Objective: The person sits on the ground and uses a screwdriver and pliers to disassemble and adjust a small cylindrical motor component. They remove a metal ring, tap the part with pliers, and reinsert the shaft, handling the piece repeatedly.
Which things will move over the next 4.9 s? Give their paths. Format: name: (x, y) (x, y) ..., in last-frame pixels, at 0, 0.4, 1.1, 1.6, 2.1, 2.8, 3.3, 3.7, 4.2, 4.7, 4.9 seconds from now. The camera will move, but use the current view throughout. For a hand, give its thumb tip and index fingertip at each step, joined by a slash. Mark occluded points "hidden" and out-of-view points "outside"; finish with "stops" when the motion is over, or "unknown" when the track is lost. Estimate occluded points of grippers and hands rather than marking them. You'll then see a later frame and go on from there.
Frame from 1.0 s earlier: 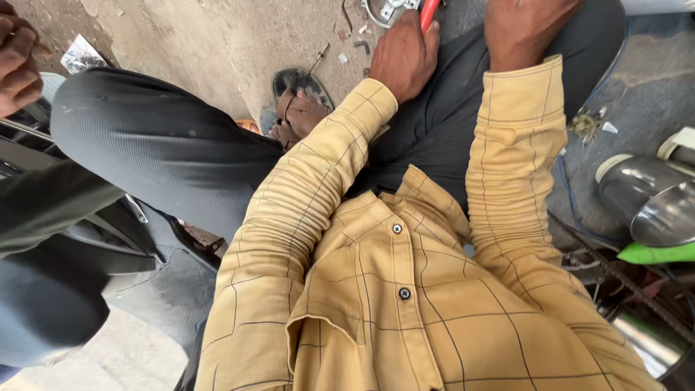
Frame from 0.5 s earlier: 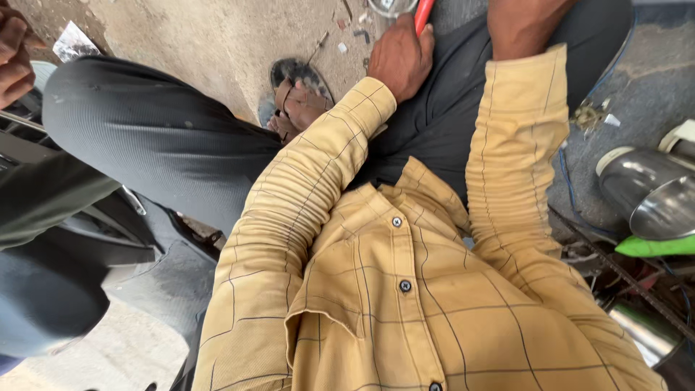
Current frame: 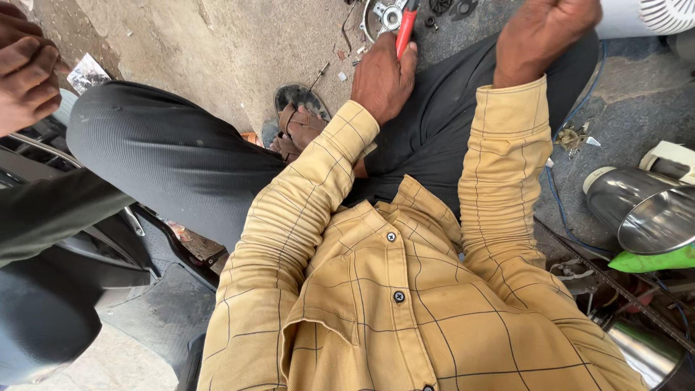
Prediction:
red-handled pliers: (406, 28) (422, 83) (435, 115) stops
metal motor shaft: hidden hidden outside (352, 84) (346, 95) (232, 90) (233, 72) (219, 63) outside outside outside
left hand: (411, 48)/(395, 50) (401, 99)/(399, 77) (372, 8)/outside (166, 119)/(136, 85) (137, 123)/(155, 121) (4, 149)/(72, 120) (2, 104)/(74, 106) outside/(60, 91) (178, 45)/(214, 44) (127, 213)/(164, 202) (114, 258)/(158, 246)

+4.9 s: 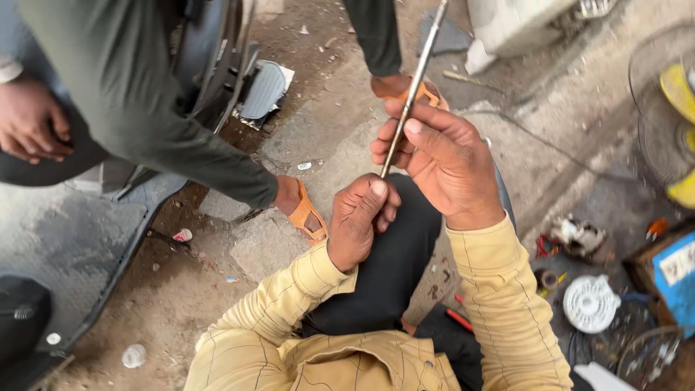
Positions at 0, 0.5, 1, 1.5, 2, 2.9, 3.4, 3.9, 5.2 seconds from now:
metal motor shaft: (414, 89) (378, 106) (375, 112) (371, 122) (265, 54) outside hidden hidden hidden
left hand: (381, 184)/(394, 205) (358, 194)/(376, 218) (361, 195)/(356, 206) (363, 196)/(358, 206) (272, 143)/(293, 154) outside (270, 84)/(270, 92) (447, 199)/(450, 189) (457, 211)/(459, 199)
right hand: (417, 127)/(394, 106) (393, 126)/(369, 121) (386, 125)/(360, 125) (380, 133)/(358, 130) (451, 163)/(437, 143) (442, 270)/(447, 256) (426, 253)/(428, 257) (441, 254)/(441, 258) (533, 297)/(544, 291)

